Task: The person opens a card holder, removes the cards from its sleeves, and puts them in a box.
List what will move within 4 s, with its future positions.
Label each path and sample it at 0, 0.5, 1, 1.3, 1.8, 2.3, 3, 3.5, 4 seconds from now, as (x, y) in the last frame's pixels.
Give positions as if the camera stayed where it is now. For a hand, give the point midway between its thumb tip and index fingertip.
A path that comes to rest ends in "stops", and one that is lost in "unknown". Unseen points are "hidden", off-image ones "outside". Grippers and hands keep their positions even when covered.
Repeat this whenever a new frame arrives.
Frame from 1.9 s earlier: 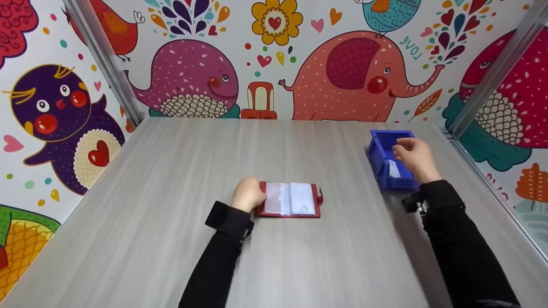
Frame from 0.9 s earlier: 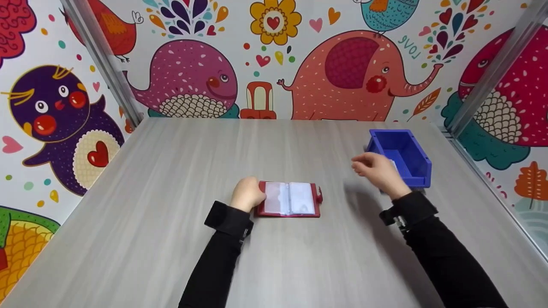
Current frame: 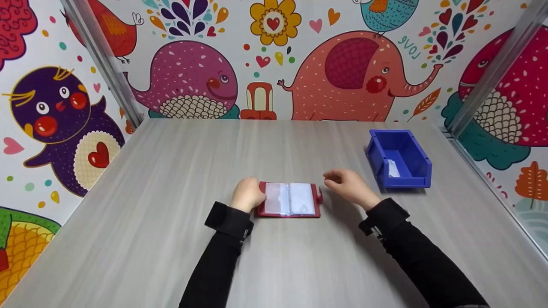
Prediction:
left hand: (259, 199) (259, 199) (259, 199) (259, 199) (259, 199) (259, 199) (259, 199) (260, 199) (263, 187)
right hand: (325, 183) (314, 188) (309, 194) (308, 194) (308, 197) (307, 199) (305, 198) stops

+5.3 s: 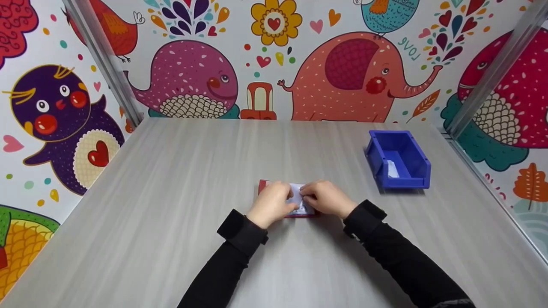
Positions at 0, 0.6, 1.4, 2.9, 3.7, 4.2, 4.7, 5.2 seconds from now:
left hand: (293, 206) (290, 208) (284, 210) (267, 199) stops
right hand: (303, 201) (303, 201) (305, 189) (308, 198) (307, 203) stops

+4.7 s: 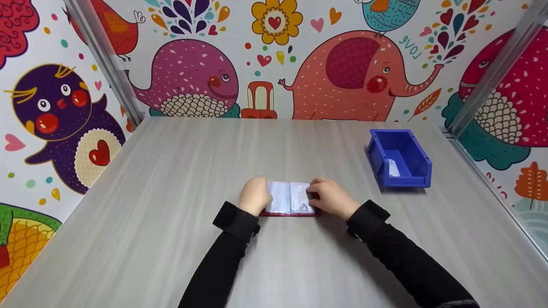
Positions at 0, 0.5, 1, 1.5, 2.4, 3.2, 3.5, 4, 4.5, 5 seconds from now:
left hand: (265, 200) (264, 200) (265, 199) (273, 192) (288, 201) (283, 203) (284, 203) (285, 201) stops

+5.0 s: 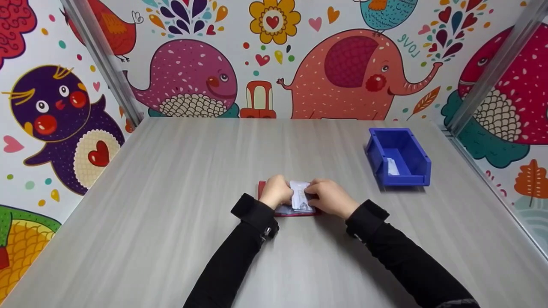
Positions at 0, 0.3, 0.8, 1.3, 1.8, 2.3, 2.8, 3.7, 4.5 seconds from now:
white printed card: (300, 195) (300, 195) (299, 195) (298, 196) (293, 195) (285, 194) (277, 190) (279, 182) (281, 179)
left hand: (286, 199) (288, 199) (289, 199) (285, 197) (280, 197) (273, 196) (267, 191) (268, 183) (271, 180)

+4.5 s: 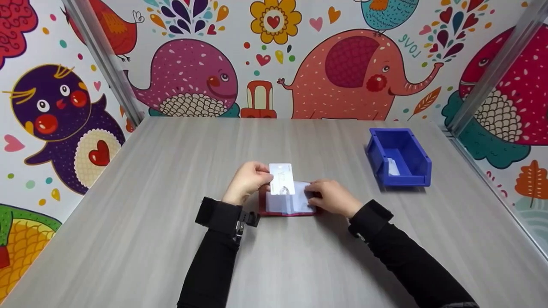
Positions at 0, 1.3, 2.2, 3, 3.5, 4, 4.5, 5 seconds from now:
white printed card: (282, 179) (289, 181) (295, 182) (302, 181) (318, 173) (339, 170) (359, 167) (383, 157)
left hand: (271, 180) (279, 181) (284, 183) (285, 182) (265, 178) (259, 190) (262, 197) (263, 198)
right hand: (308, 200) (300, 179) (301, 180) (308, 179) (325, 174) (346, 170) (367, 166) (391, 156)

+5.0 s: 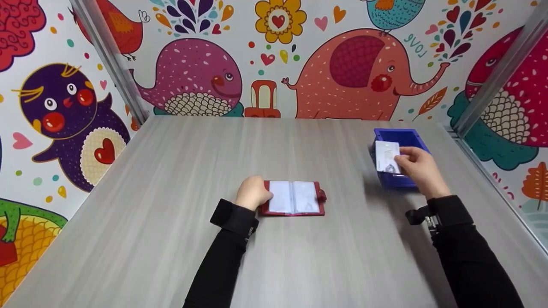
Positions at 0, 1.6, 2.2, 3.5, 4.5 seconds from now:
white printed card: (388, 157) (412, 147) (396, 162) stops
right hand: (396, 157) (426, 148) (421, 149) (379, 150) (335, 177)

